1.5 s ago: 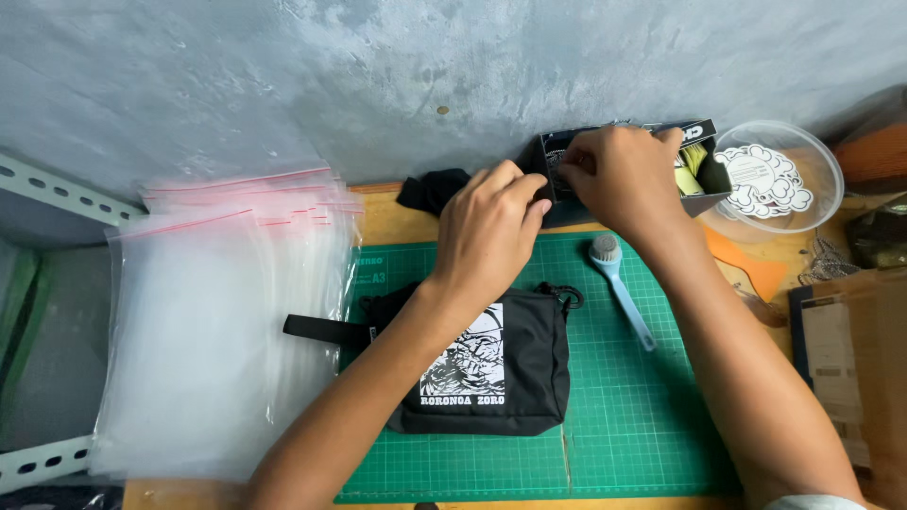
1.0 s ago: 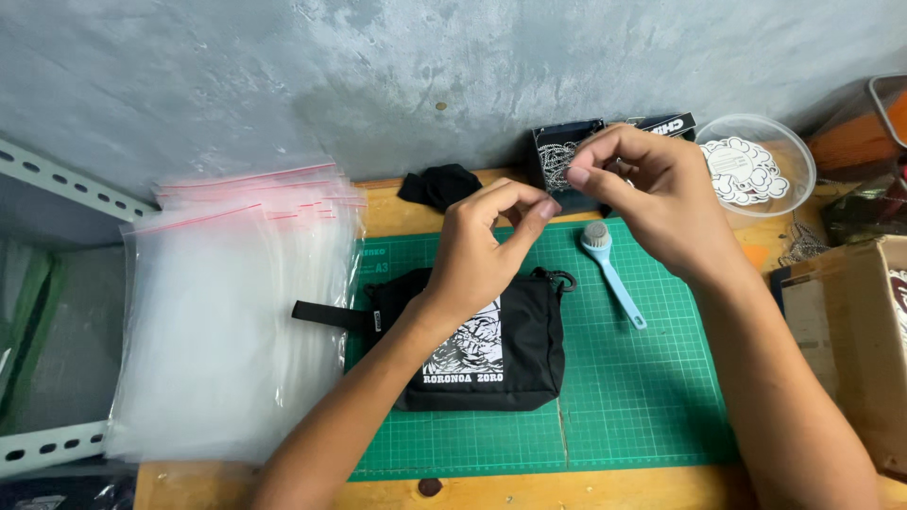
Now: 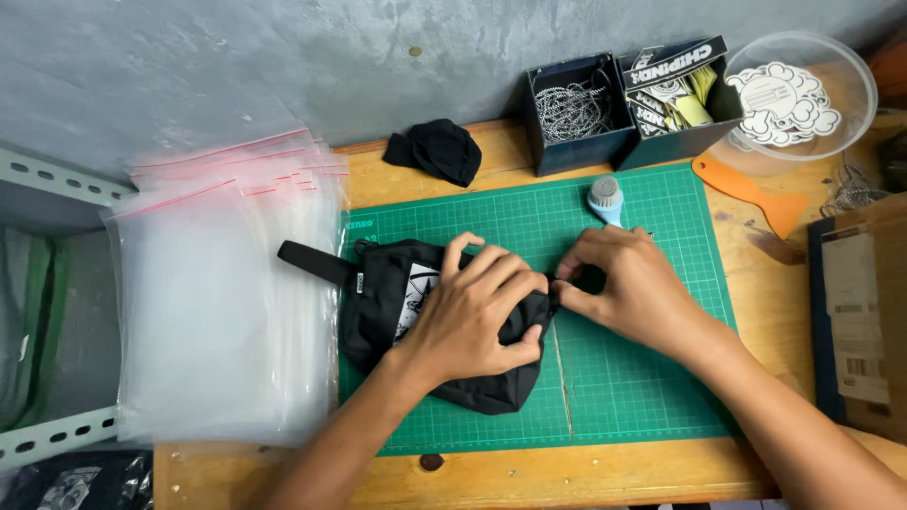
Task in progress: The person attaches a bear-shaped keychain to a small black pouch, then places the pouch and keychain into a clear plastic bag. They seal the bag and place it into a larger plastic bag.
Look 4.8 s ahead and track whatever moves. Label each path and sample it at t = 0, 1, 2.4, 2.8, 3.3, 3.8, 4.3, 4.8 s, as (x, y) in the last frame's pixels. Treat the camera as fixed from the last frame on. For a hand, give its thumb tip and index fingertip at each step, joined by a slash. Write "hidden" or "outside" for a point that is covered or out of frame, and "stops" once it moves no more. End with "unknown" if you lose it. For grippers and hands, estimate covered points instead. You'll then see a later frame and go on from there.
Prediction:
black pouch with white print and strap: (445, 324) (428, 322) (416, 326) (407, 334) (409, 334) stops
short metal ball chain: (554, 285) hidden (530, 299) (511, 306) (526, 299) stops
left hand: (536, 328)/(538, 291) (532, 341)/(527, 304) (531, 306)/(524, 302) (508, 320)/(497, 309) (511, 311)/(505, 313) (516, 312)/(512, 320) (515, 310)/(513, 316) (509, 304)/(507, 308)
right hand: (553, 286)/(566, 281) (546, 312)/(566, 318) (524, 298)/(530, 296) (519, 306)/(517, 304) (525, 286)/(531, 256) (515, 291)/(522, 273) (525, 301)/(525, 289) (529, 314)/(514, 294)

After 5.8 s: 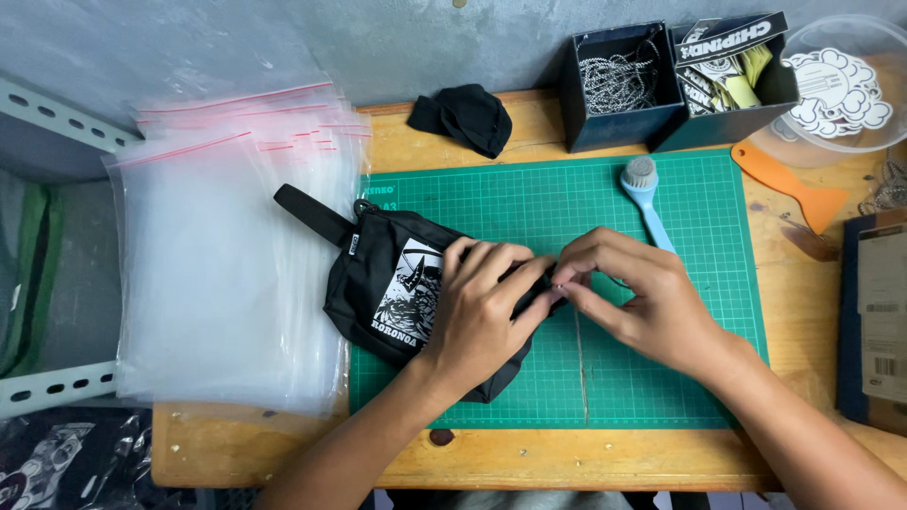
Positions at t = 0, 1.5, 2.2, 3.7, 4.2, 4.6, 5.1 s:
black pouch with white print and strap: (431, 302) (462, 288) stops
short metal ball chain: (558, 289) (667, 249) hidden (586, 244) (580, 242) stops
brown bear-face tag with white crossbones: hidden hidden hidden (544, 231) (554, 269) stops
left hand: (550, 288)/(553, 263) (656, 244)/(648, 247) (784, 162)/(820, 98) (555, 239)/(543, 234) (544, 268)/(555, 280) (538, 261)/(552, 280) (544, 260)/(552, 282)
right hand: (559, 280)/(560, 282) (836, 99)/(851, 79) (796, 112)/(833, 113) (607, 231)/(595, 213) (586, 245)/(590, 235) (585, 243)/(582, 228) (587, 245)/(583, 228)

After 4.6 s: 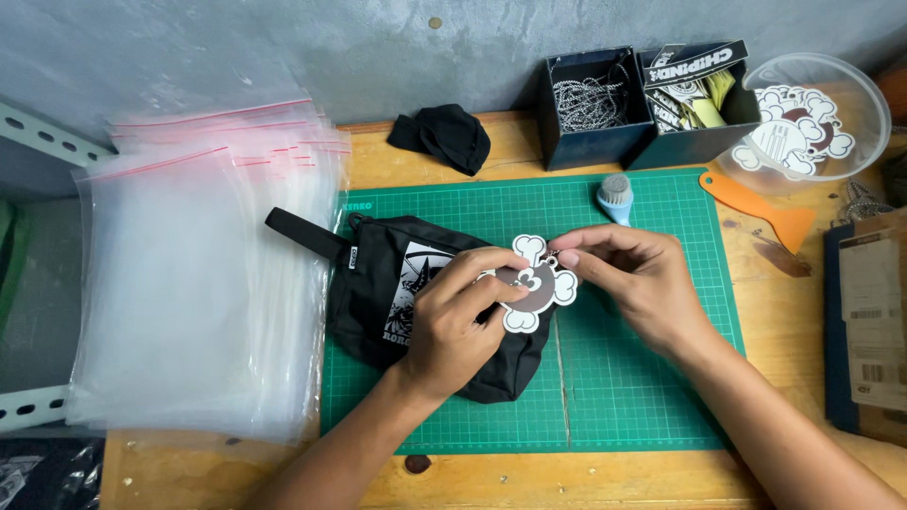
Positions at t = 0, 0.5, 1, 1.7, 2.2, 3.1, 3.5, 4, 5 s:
right hand: (558, 258)/(555, 243) (560, 260)/(556, 243) (559, 259)/(552, 242) (561, 253)/(552, 240) (564, 260)/(553, 241) (561, 272)/(558, 208) (560, 271)/(556, 212) stops

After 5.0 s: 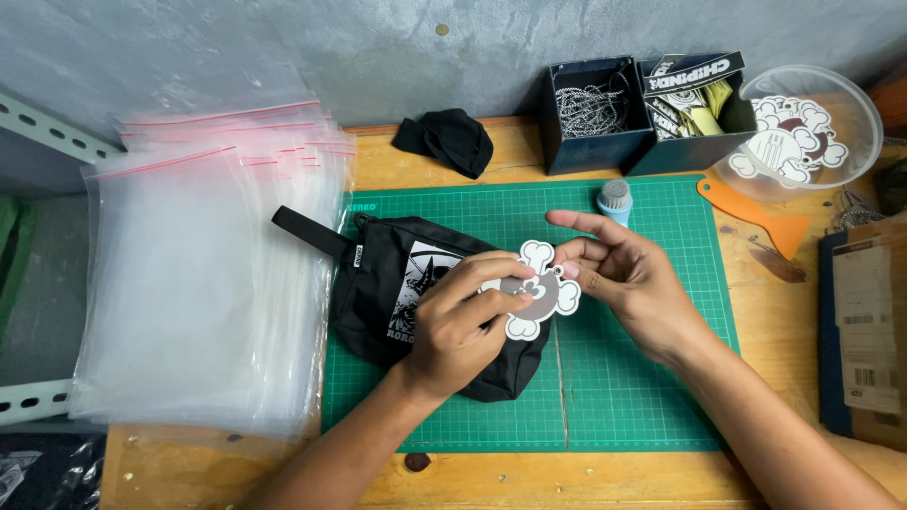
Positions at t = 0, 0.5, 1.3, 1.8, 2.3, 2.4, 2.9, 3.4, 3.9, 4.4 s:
right hand: (563, 273)/(551, 215) (565, 270)/(552, 218) (564, 270)/(549, 219) (565, 275)/(553, 230) (557, 270)/(556, 248) (557, 268)/(555, 253) (556, 259)/(563, 260) (572, 247)/(572, 250) (557, 265)/(559, 265) (574, 266)/(562, 288)

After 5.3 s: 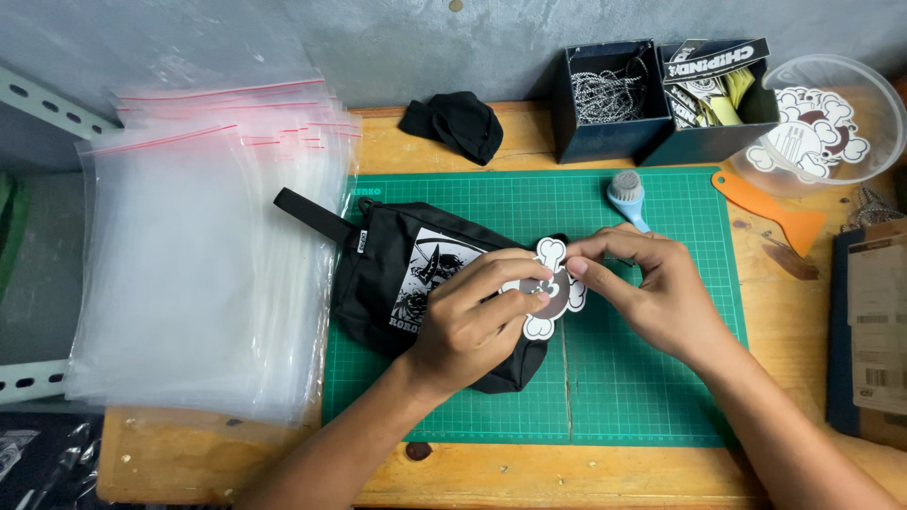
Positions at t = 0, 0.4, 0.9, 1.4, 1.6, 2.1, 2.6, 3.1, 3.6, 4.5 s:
brown bear-face tag with white crossbones: (543, 289) (538, 284) (533, 289) (508, 284) (510, 294) (521, 307) (522, 302) (533, 296) stops
left hand: (543, 281)/(541, 305) (535, 274)/(536, 295) (518, 273)/(528, 298) (474, 297)/(517, 280) (561, 288)/(557, 259) (544, 267)/(546, 272) (549, 270)/(548, 270) (554, 261)/(568, 265) (556, 270)/(550, 280) (538, 256)/(538, 261)
right hand: (573, 262)/(564, 266) (570, 255)/(574, 259) (599, 243)/(596, 251) (597, 246)/(596, 261) (583, 256)/(583, 265) (603, 281)/(606, 271) (581, 275)/(583, 267) (580, 281)/(587, 257) (574, 281)/(568, 244) (575, 277)/(570, 269)

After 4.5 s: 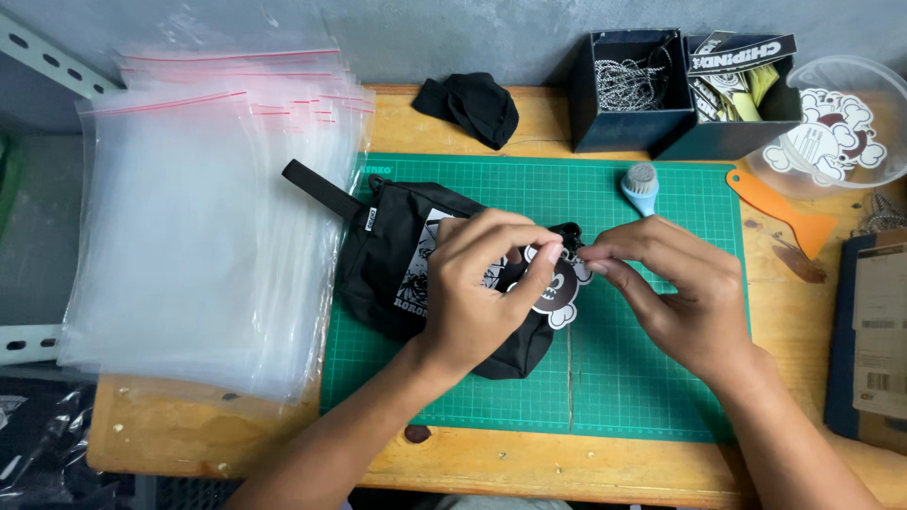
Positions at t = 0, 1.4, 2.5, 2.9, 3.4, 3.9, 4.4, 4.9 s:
short metal ball chain: (570, 251) (566, 263) (558, 258) (557, 258) (561, 260) (565, 262) (560, 261) (553, 262)
brown bear-face tag with white crossbones: (548, 283) (556, 304) (549, 301) (553, 305) stops
left hand: (555, 243)/(555, 247) (563, 264)/(552, 263) (549, 250)/(542, 261) (548, 252)/(551, 260) (553, 253)/(555, 259) (560, 264)/(560, 258) (548, 253)/(548, 257) (559, 261)/(555, 261)
right hand: (590, 266)/(585, 258) (572, 257)/(576, 261) (564, 260)/(568, 258) (561, 259)/(572, 263) (566, 262)/(573, 265) (567, 262)/(573, 265) (554, 275)/(561, 271) (555, 275)/(562, 271)

